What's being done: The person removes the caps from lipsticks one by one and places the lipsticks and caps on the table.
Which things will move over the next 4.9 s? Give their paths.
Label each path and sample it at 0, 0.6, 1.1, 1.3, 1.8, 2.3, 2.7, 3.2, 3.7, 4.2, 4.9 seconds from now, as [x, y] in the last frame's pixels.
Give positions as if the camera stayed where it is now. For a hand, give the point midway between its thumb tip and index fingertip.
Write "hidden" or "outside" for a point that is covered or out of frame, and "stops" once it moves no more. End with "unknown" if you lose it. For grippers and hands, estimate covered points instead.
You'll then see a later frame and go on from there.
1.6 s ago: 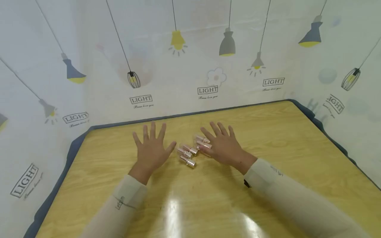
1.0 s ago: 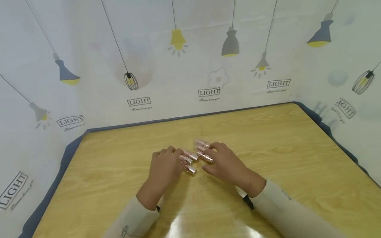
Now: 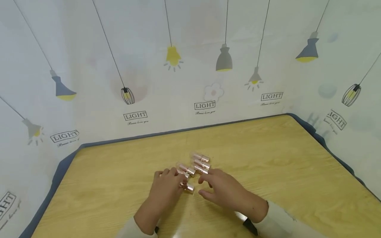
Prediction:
rose-gold lipstick: [188, 188] [193, 185] [198, 182] [197, 183] [198, 185] stops
left hand: [187, 182] [190, 185] [195, 183] [196, 182] [198, 185] stops

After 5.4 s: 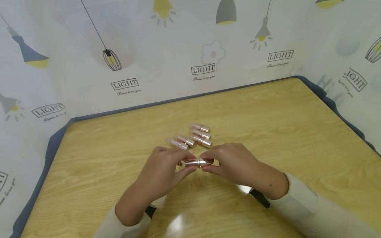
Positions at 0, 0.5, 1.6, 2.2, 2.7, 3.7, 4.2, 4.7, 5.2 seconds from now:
rose-gold lipstick: [198, 163] [198, 164] [199, 163] [199, 164] [205, 159] [210, 146] [214, 139] [211, 141] [207, 147]
clear lipstick cap: [189, 163] [188, 164] [190, 164] [189, 165] [186, 161] [191, 147] [194, 144] [195, 145] [194, 150]
left hand: [196, 163] [195, 165] [197, 164] [197, 164] [190, 160] [192, 149] [196, 144] [197, 148] [195, 150]
right hand: [204, 166] [203, 167] [203, 165] [202, 166] [210, 162] [210, 149] [210, 143] [210, 145] [206, 151]

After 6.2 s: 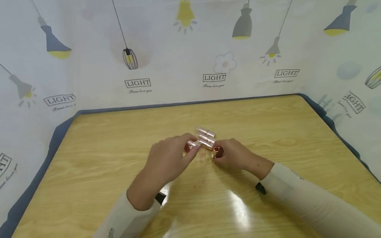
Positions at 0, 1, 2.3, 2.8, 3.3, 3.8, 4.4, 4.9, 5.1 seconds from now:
rose-gold lipstick: [206, 145] [206, 145] [207, 142] [205, 140] [210, 133] [205, 142] [201, 149] [204, 156] [207, 159]
clear lipstick cap: [201, 141] [201, 141] [201, 140] [199, 139] [202, 130] [198, 138] [193, 146] [196, 154] [199, 155]
left hand: [199, 144] [199, 144] [198, 146] [197, 145] [197, 145] [196, 129] [201, 145] [206, 155] [210, 157]
right hand: [213, 156] [210, 152] [213, 146] [211, 145] [214, 139] [209, 146] [205, 154] [204, 162] [204, 164]

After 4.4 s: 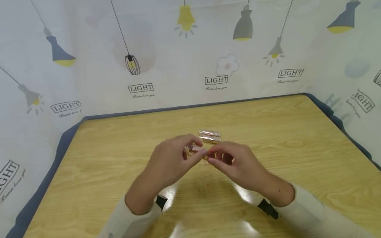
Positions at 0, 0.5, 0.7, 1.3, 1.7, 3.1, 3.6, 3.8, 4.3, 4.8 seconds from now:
rose-gold lipstick: [204, 152] [209, 157] [213, 159] [217, 158] [219, 157] [217, 160] [217, 159] [217, 159] [218, 157] [219, 152]
clear lipstick cap: [195, 149] [201, 155] [206, 155] [208, 155] [210, 154] [208, 157] [208, 157] [208, 157] [203, 150] [200, 146]
left hand: [204, 148] [209, 158] [213, 160] [213, 160] [214, 157] [214, 163] [214, 162] [213, 161] [207, 150] [207, 144]
right hand: [208, 157] [207, 165] [207, 167] [211, 167] [213, 166] [212, 168] [213, 168] [212, 168] [213, 163] [214, 158]

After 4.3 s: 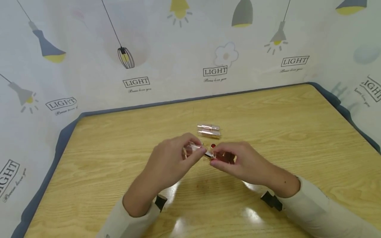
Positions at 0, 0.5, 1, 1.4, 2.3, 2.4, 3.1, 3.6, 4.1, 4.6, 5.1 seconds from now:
rose-gold lipstick: [213, 156] [213, 150] [213, 152] [212, 153] [212, 153] [212, 153] [212, 153] [211, 154] [212, 154] [211, 153] [213, 148]

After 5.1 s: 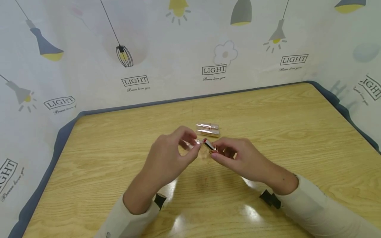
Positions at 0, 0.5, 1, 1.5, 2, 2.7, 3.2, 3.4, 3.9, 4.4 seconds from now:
clear lipstick cap: [192, 143] [200, 150] [203, 156] [207, 163] [206, 162] [206, 171] [201, 177] [200, 177] [201, 171] [203, 159]
left hand: [198, 141] [204, 148] [205, 155] [212, 161] [211, 160] [210, 174] [207, 178] [205, 177] [206, 171] [206, 158]

